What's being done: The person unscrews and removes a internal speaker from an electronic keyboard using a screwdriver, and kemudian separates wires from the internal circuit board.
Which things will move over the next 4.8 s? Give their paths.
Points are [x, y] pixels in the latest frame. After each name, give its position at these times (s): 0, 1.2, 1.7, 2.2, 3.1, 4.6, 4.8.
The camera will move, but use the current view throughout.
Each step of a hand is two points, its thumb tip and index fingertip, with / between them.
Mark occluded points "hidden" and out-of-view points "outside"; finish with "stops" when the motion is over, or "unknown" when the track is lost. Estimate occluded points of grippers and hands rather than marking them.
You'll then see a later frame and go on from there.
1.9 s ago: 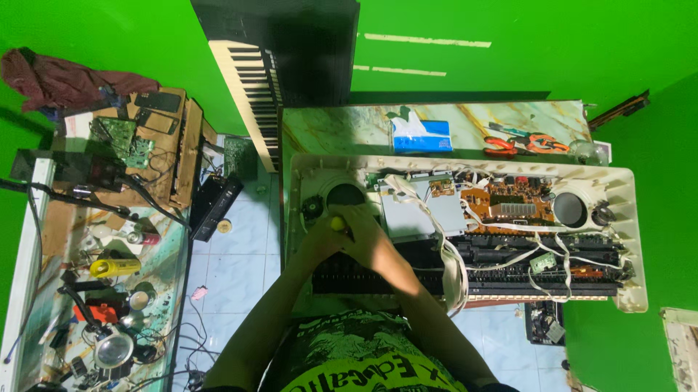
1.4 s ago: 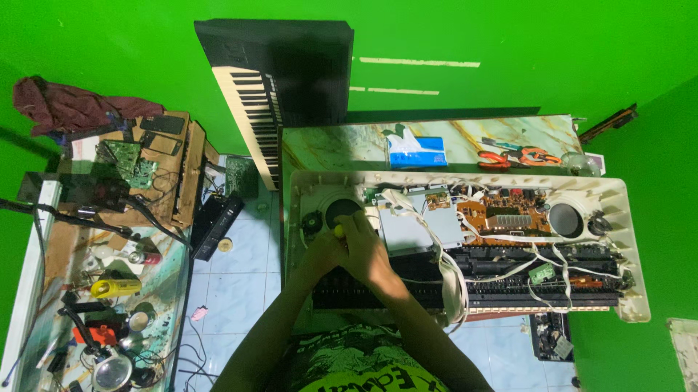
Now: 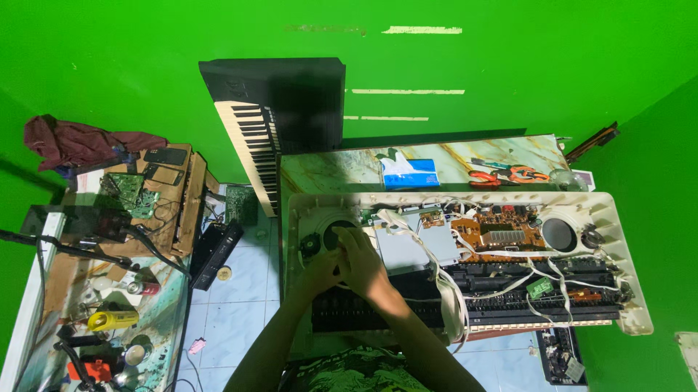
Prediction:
red and yellow screwdriver: [340, 257] [348, 244] [347, 249] [345, 248] [350, 243] [343, 245] [343, 242]

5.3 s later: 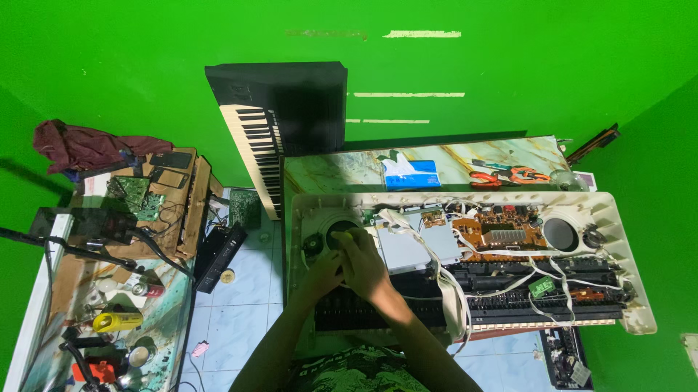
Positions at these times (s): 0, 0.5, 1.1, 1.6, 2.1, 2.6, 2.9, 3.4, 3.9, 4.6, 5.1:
red and yellow screwdriver: [344, 246] [345, 241] [362, 256] [355, 286] [349, 293] [318, 298] stops
left hand: [349, 271]/[348, 257] [345, 270]/[346, 261] [334, 266]/[332, 259] [302, 270]/[302, 267] [343, 292]/[341, 285] [348, 295]/[345, 289] [358, 299]/[358, 293] [389, 317]/[386, 304] [405, 346]/[405, 326] outside/[604, 388] outside
right hand: [343, 254]/[337, 234] [344, 252]/[337, 233] [372, 259]/[377, 247] [382, 286]/[390, 287] [358, 309]/[358, 286] [353, 299]/[352, 289] [365, 304]/[364, 291] [405, 312]/[404, 301] [446, 351]/[448, 346] outside outside

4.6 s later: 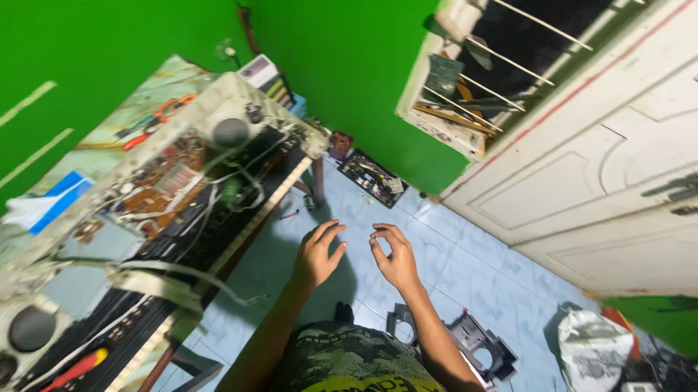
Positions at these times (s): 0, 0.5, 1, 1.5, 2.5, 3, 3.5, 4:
left hand: [344, 244]/[342, 228] [416, 197]/[416, 180] [425, 135]/[421, 123] [416, 56]/[403, 40] [305, 69]/[291, 65] [302, 85]/[290, 87] [298, 119]/[301, 123] [293, 115]/[293, 120]
right hand: [373, 242]/[374, 237] [445, 197]/[445, 193] [453, 124]/[453, 119] [427, 45]/[424, 43] [308, 39]/[304, 38] [301, 66]/[299, 66] [304, 87]/[299, 88] [300, 87]/[298, 87]

